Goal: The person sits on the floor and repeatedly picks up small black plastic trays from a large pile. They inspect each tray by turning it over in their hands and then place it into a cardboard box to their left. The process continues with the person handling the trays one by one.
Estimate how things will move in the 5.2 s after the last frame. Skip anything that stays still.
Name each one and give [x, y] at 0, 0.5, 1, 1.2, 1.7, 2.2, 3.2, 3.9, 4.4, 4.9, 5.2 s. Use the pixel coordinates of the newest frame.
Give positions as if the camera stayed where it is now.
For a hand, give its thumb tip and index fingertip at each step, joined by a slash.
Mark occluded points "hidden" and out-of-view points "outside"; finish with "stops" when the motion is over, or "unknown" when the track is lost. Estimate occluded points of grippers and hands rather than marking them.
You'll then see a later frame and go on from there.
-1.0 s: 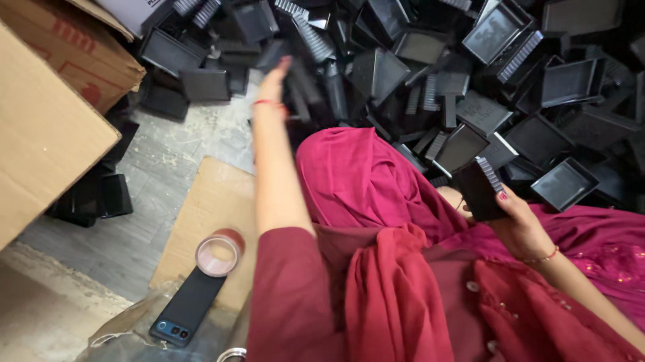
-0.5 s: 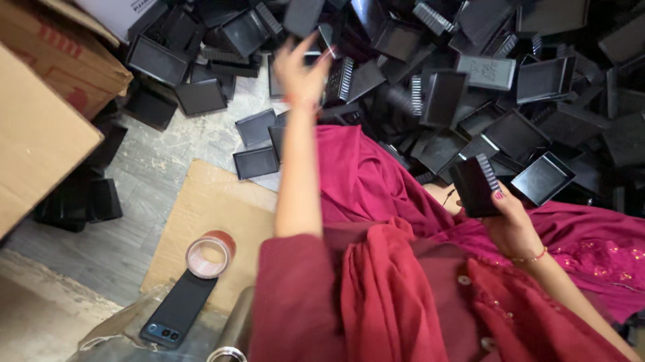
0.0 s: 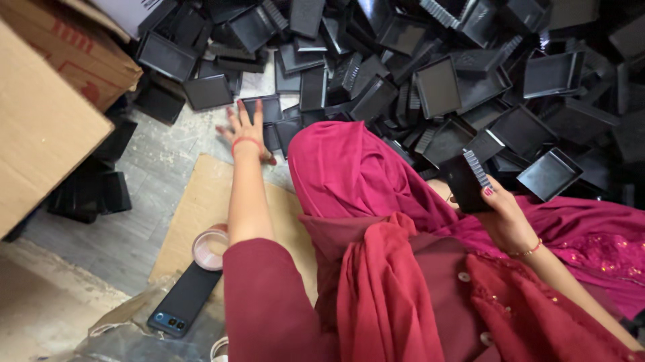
stack of black plastic trays: [468, 182] [474, 183] [481, 186] [468, 192] [477, 207] [493, 227] [480, 221] [467, 187] stops
flat black plastic tray: [208, 92] [208, 92] [208, 92] [208, 92] [208, 92] [215, 103] hidden hidden hidden hidden hidden
black plastic tray: [262, 109] [253, 118] hidden hidden hidden hidden hidden hidden hidden hidden hidden
glossy black plastic tray: hidden hidden hidden hidden hidden hidden hidden [325, 22] [428, 71] [400, 74] [400, 74]
black plastic tray: hidden hidden hidden hidden hidden hidden hidden [272, 151] [272, 151] [272, 151] [290, 112]
left hand: [274, 165]/[256, 100] [272, 152]/[248, 124] [322, 50]/[297, 12] [211, 77]/[205, 71] [151, 80]/[124, 104] [161, 75]/[133, 93] [198, 57]/[172, 30] [344, 39]/[339, 40] [418, 64]/[417, 32] [293, 155]/[264, 158] [296, 110]/[284, 99]
right hand: [487, 189]/[464, 175] [492, 192]/[469, 177] [499, 196]/[475, 182] [485, 200]/[465, 185] [493, 216]/[479, 202] [520, 235]/[494, 226] [506, 228]/[488, 221] [490, 194]/[460, 184] [491, 192]/[463, 180] [491, 194]/[463, 183] [491, 196]/[464, 185]

